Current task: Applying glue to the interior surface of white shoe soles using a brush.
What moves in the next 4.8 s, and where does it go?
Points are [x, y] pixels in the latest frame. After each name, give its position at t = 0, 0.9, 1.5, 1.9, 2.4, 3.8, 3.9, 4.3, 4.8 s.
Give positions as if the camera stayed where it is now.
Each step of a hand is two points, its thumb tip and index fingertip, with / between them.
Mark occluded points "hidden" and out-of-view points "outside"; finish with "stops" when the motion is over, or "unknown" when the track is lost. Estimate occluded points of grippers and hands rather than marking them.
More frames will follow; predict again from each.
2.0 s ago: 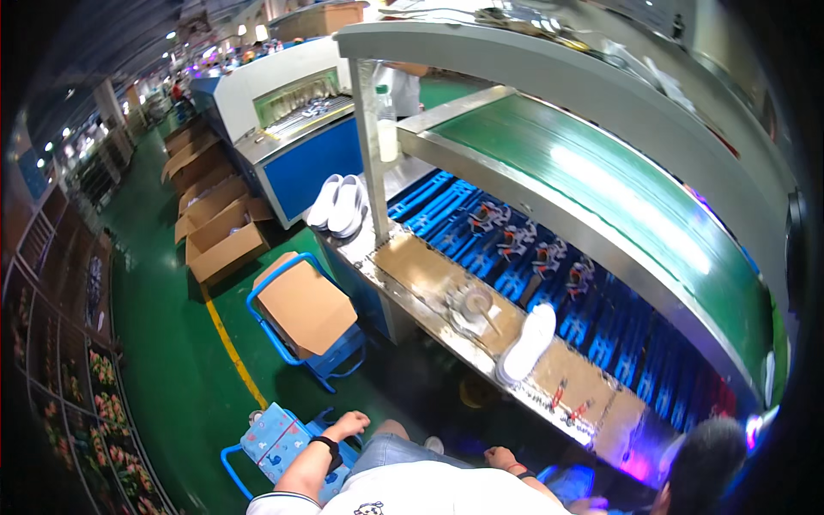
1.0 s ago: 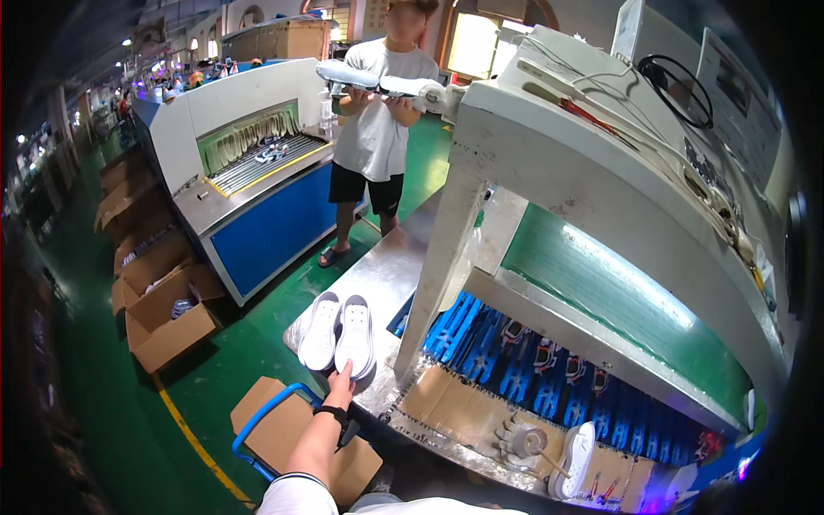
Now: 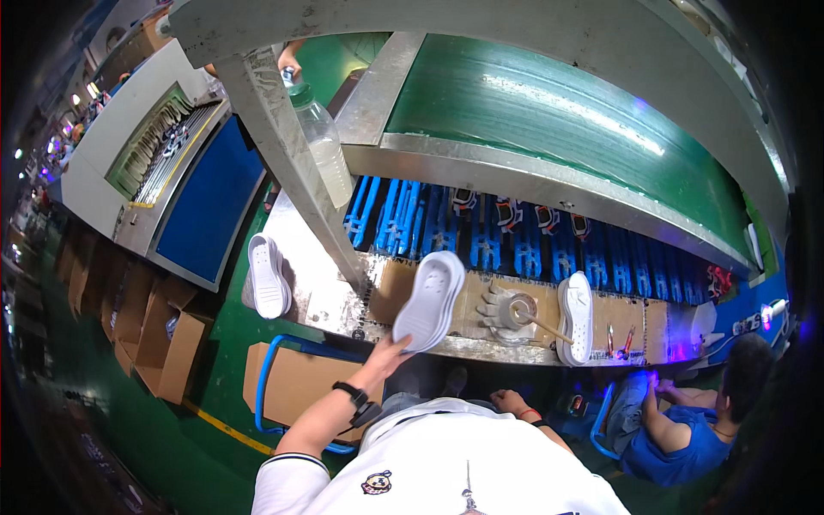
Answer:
stack of white shoe soles: [429, 301] [454, 292] stops
stack of white shoe soles: [268, 276] [268, 276] [292, 319] [367, 317] [362, 289] [390, 284] stops
white shoe sole: hidden hidden hidden hidden hidden [439, 288] [444, 286] [458, 273] [472, 262]
left hand: [409, 337]/[408, 327] [253, 320]/[256, 336] [292, 343]/[291, 332] [356, 339]/[352, 326] [341, 310]/[321, 304] [423, 331]/[419, 314] [427, 331]/[422, 313] [452, 326]/[446, 296] [468, 314]/[460, 281]
right hand: [491, 397]/[490, 397] [493, 384]/[496, 384] [490, 412]/[493, 411] [492, 398]/[493, 396] [522, 398]/[519, 393] [538, 329]/[533, 322] [537, 330]/[534, 322] [538, 328]/[534, 322] [548, 326]/[543, 322]

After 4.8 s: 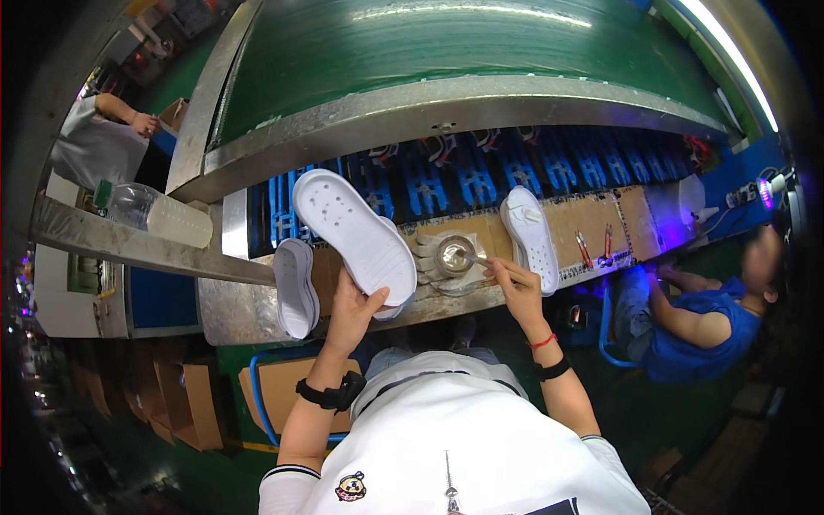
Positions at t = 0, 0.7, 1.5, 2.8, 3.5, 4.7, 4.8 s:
wooden-handled glue brush: [498, 269] [521, 282] [496, 301] [628, 318] [548, 295] [526, 318] [527, 317]
white shoe sole: [355, 239] [374, 215] [382, 207] [621, 68] [637, 48] stops
left hand: [386, 289]/[368, 255] [402, 274]/[382, 241] [408, 273]/[387, 239] [629, 82]/[625, 85] [293, 308]/[249, 301] [410, 287]/[372, 238] [411, 287]/[373, 238]
right hand: [496, 267]/[490, 262] [535, 277]/[519, 272] [507, 294]/[492, 293] [650, 329]/[636, 314] [564, 293]/[544, 289] [536, 309]/[517, 308] [536, 308]/[517, 307]

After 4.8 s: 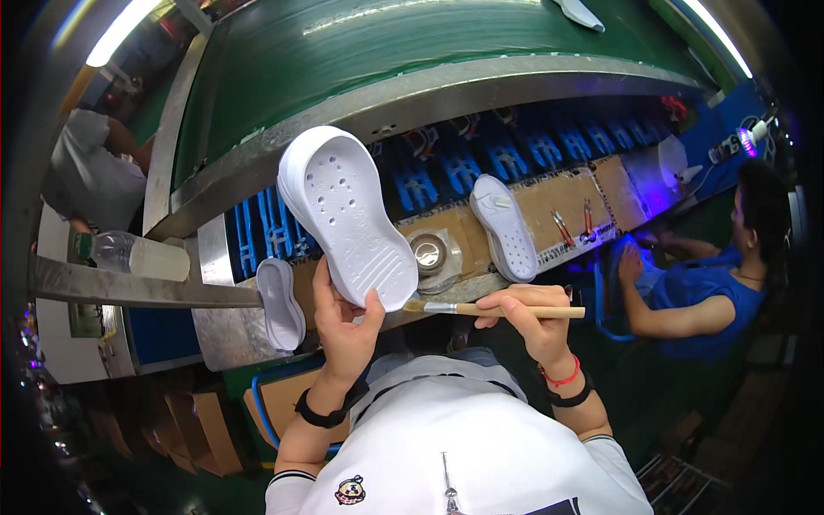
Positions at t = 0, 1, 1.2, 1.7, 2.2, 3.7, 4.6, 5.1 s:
wooden-handled glue brush: [494, 310] [565, 281] [637, 293] [633, 292] [540, 278] [486, 312] [610, 298] [545, 288]
white shoe sole: [348, 219] [421, 179] [551, 87] [588, 21] stops
white shoe sole: hidden hidden hidden hidden [350, 273] [367, 228] [531, 75] outside
left hand: [374, 293]/[331, 250] [427, 256]/[393, 205] [535, 108]/[531, 97] [586, 107]/[571, 82] [354, 300]/[332, 289] [385, 298]/[364, 263] [531, 95]/[530, 94] [364, 260]/[325, 233]
right hand: [501, 300]/[482, 301] [587, 284]/[564, 277] [664, 306]/[646, 292] [656, 300]/[637, 288] [564, 274]/[542, 271] [496, 300]/[479, 303] [635, 301]/[613, 291] [554, 284]/[533, 280]

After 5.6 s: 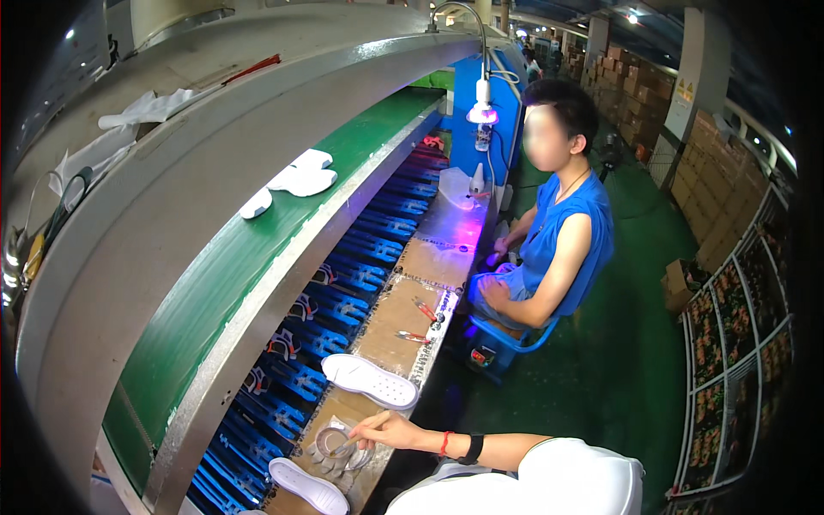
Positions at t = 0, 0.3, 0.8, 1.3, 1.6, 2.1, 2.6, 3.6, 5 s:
wooden-handled glue brush: [364, 433] [362, 436] [356, 424] [356, 432] [358, 432] [359, 451] [352, 468] [442, 356] hidden
white shoe sole: hidden hidden [272, 507] [273, 503] [274, 503] [251, 478] [252, 468] [285, 373] [260, 226]
left hand: outside outside/[293, 514] outside outside outside [302, 501]/[279, 494] [303, 497]/[280, 488] [317, 416]/[294, 403] [323, 511]/[318, 514]
right hand: [358, 430]/[352, 435] [356, 434]/[351, 440] [357, 422]/[355, 426] [349, 436]/[348, 437] [351, 433]/[349, 436] [358, 438]/[350, 447] [351, 461]/[344, 468] [468, 343]/[446, 346] unknown

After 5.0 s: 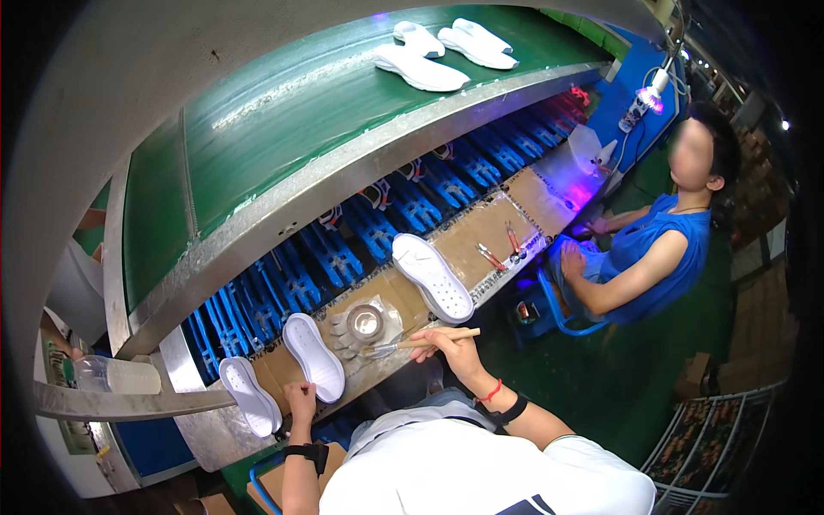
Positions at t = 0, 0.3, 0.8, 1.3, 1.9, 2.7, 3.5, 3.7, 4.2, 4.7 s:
wooden-handled glue brush: hidden [425, 341] [389, 365] [396, 362] [399, 354] [503, 310] [391, 319] [392, 320] [400, 320] [385, 370]
white shoe sole: hidden [291, 353] [270, 324] [278, 321] [291, 314] [374, 72] stops
white shoe sole: hidden hidden hidden hidden hidden hidden [248, 395] [239, 392] [247, 358] [250, 336]
left hand: [311, 384]/[304, 385] [293, 388]/[274, 375] [308, 377]/[279, 358] [313, 379]/[284, 358] [322, 375]/[294, 356] [368, 98]/[334, 96] [263, 425]/[248, 424] [253, 424]/[253, 416] [296, 388]/[277, 371] [306, 373]/[285, 354]

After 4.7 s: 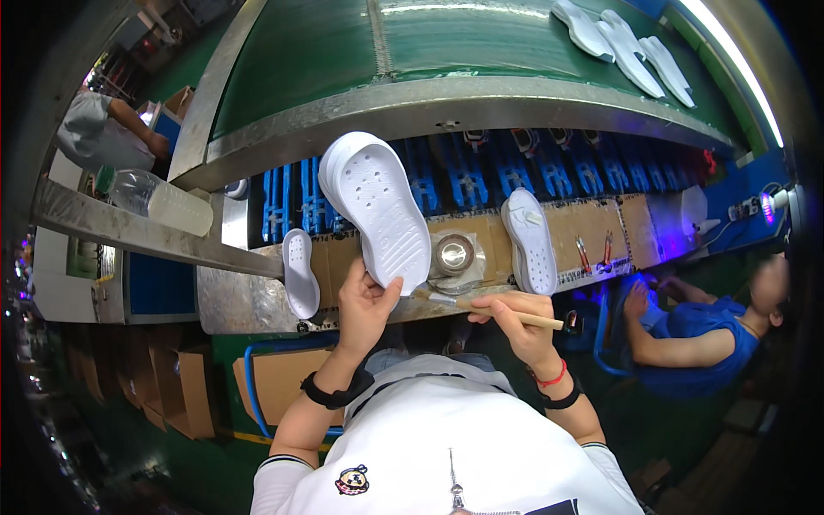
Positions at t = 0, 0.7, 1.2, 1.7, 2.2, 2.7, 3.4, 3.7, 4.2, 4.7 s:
wooden-handled glue brush: [496, 313] [509, 302] [621, 314] [629, 336] [594, 310] [520, 293] [475, 306] [486, 308] [504, 301] [605, 299]
white shoe sole: [375, 214] [398, 207] [592, 173] [677, 79] [646, 45] [604, 7] [604, 7] [604, 7] [604, 7] hidden
white shoe sole: [381, 242] [381, 242] [381, 242] [381, 242] [381, 242] [375, 267] [372, 216] [386, 214] [412, 202] [582, 36]
left hand: [399, 279]/[384, 250] [415, 277]/[402, 244] [549, 245]/[531, 211] [651, 62]/[649, 56] [520, 186]/[513, 166] [365, 300]/[354, 297] [391, 284]/[376, 254] [400, 283]/[385, 251] [416, 276]/[400, 242] [569, 47]/[548, 45]
right hand: [499, 301]/[481, 300] [520, 295]/[506, 295] [642, 321]/[624, 306] [644, 345]/[632, 331] [612, 312]/[595, 303] [538, 285]/[517, 285] [484, 297]/[468, 298] [493, 299]/[479, 300] [513, 295]/[499, 296] [629, 304]/[608, 290]

